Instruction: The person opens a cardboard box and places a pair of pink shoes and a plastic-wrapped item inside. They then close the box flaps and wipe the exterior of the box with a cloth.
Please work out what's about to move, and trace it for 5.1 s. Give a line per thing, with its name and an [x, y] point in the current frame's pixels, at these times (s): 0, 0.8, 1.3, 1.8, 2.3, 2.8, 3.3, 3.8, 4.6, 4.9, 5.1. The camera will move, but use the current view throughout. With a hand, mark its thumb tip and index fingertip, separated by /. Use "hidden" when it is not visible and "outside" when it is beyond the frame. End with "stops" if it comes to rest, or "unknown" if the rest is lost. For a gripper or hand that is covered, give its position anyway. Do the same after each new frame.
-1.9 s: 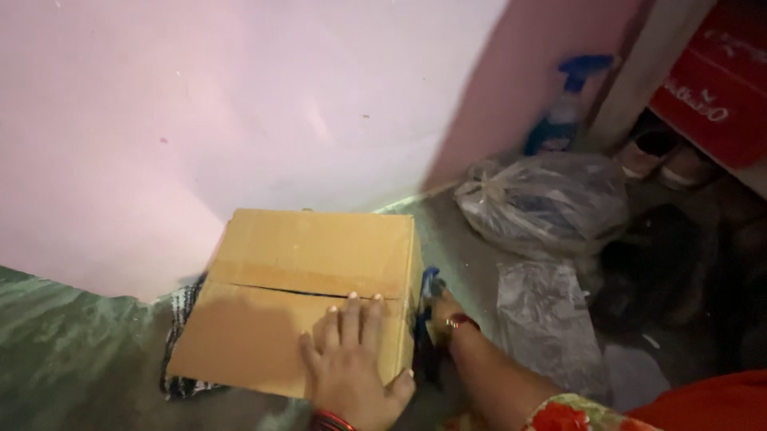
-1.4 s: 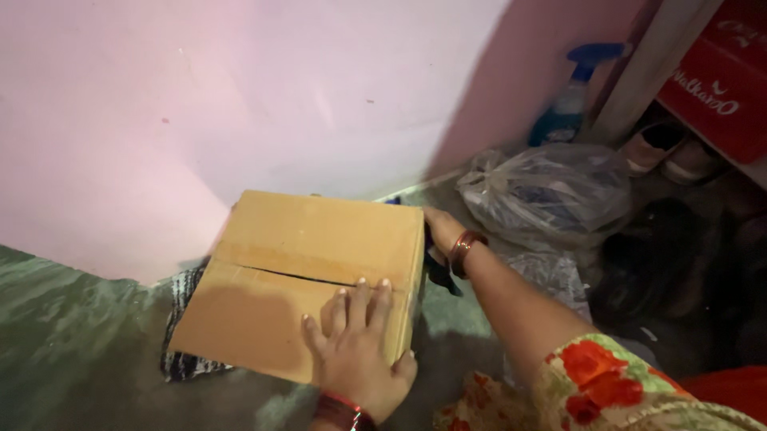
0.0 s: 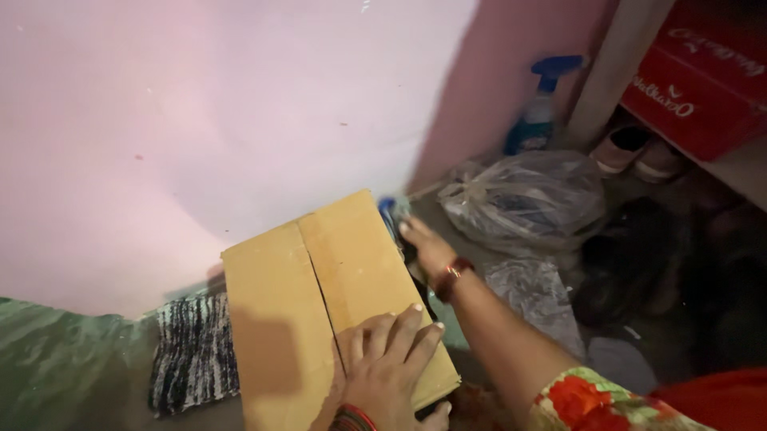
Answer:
brown cardboard box: [326, 317] [328, 323] [338, 299] [347, 301] [345, 297] [344, 295] [358, 263] [359, 256] [393, 316] [415, 273] [423, 276]
blue, grey and black cloth: [395, 221] [347, 187] [452, 214] [403, 189] [476, 271] [411, 196] [287, 356] [299, 379] [363, 310] [410, 285] [414, 346]
left hand: [442, 412]/[437, 328] [427, 383]/[433, 332] [342, 430]/[333, 330] [355, 366]/[332, 298] [288, 315]/[234, 297] [292, 311]/[245, 311] [171, 335]/[212, 311] [261, 319]/[262, 301] [342, 327]/[282, 280] [363, 287]/[288, 243] [376, 283]/[296, 243]
right hand: [405, 230]/[400, 221] [344, 215]/[350, 184] [431, 213]/[440, 197] [400, 198]/[408, 188] [451, 227]/[446, 234] [396, 216]/[400, 188] [244, 409]/[220, 373] [309, 424]/[266, 420] [418, 332]/[357, 302] [412, 330]/[389, 305] [395, 397]/[369, 383]

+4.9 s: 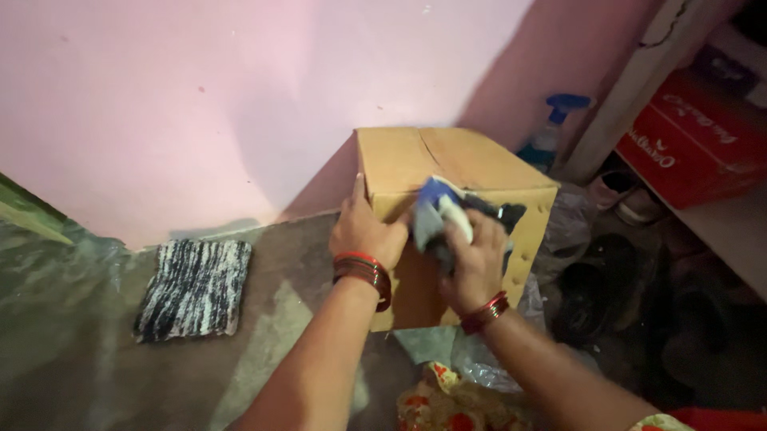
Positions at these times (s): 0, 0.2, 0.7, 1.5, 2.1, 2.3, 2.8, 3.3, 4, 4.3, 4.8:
brown cardboard box: [453, 215] [459, 218] [458, 231] [428, 238] [393, 223] [393, 225] [400, 222] stops
blue, grey and black cloth: [453, 218] [435, 285] [483, 325] [562, 251] [553, 201] [569, 174] [534, 151] [439, 176] [368, 157] [410, 115] [455, 144]
left hand: [418, 211]/[357, 172] [432, 206]/[365, 173] [439, 213]/[369, 177] [395, 246]/[343, 197] [354, 195]/[328, 169] [395, 190]/[376, 168] [402, 185]/[392, 154] [377, 232]/[351, 169] [372, 250]/[341, 178] stops
right hand: [445, 259]/[436, 229] [411, 326]/[393, 310] [465, 373]/[452, 354] [564, 282]/[572, 254] [563, 208]/[564, 188] [571, 189]/[576, 168] [552, 159]/[536, 142] [464, 194]/[433, 175] [377, 159]/[382, 146] [412, 128]/[405, 120] [479, 169]/[467, 154]

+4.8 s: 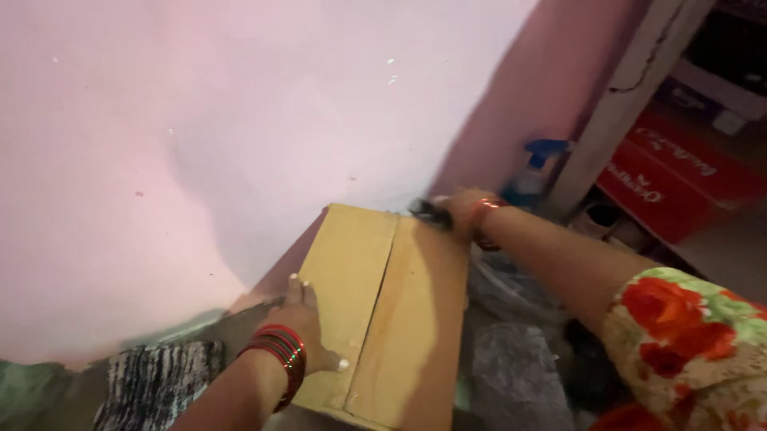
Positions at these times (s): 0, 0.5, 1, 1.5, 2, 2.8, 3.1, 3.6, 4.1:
brown cardboard box: [378, 314] [378, 314] [378, 314] [400, 314] [400, 316] [408, 315] [416, 331] [421, 335] [515, 299]
blue, grey and black cloth: [431, 213] [527, 353] [527, 353] [527, 353] [527, 353] hidden hidden hidden hidden
left hand: [344, 367]/[304, 281] [353, 361]/[351, 293] [368, 344]/[343, 279] [350, 340]/[331, 312] [320, 385]/[327, 347] [354, 345]/[334, 352] [364, 352]/[349, 349] [363, 325]/[359, 326] [442, 265]/[426, 273]
right hand: [461, 234]/[447, 218] [497, 268]/[481, 237] [471, 247]/[471, 211] [471, 246]/[484, 230] [477, 243]/[483, 230] [458, 325]/[487, 280] [475, 340]/[485, 304] [481, 308]/[488, 291] [603, 289]/[594, 279]

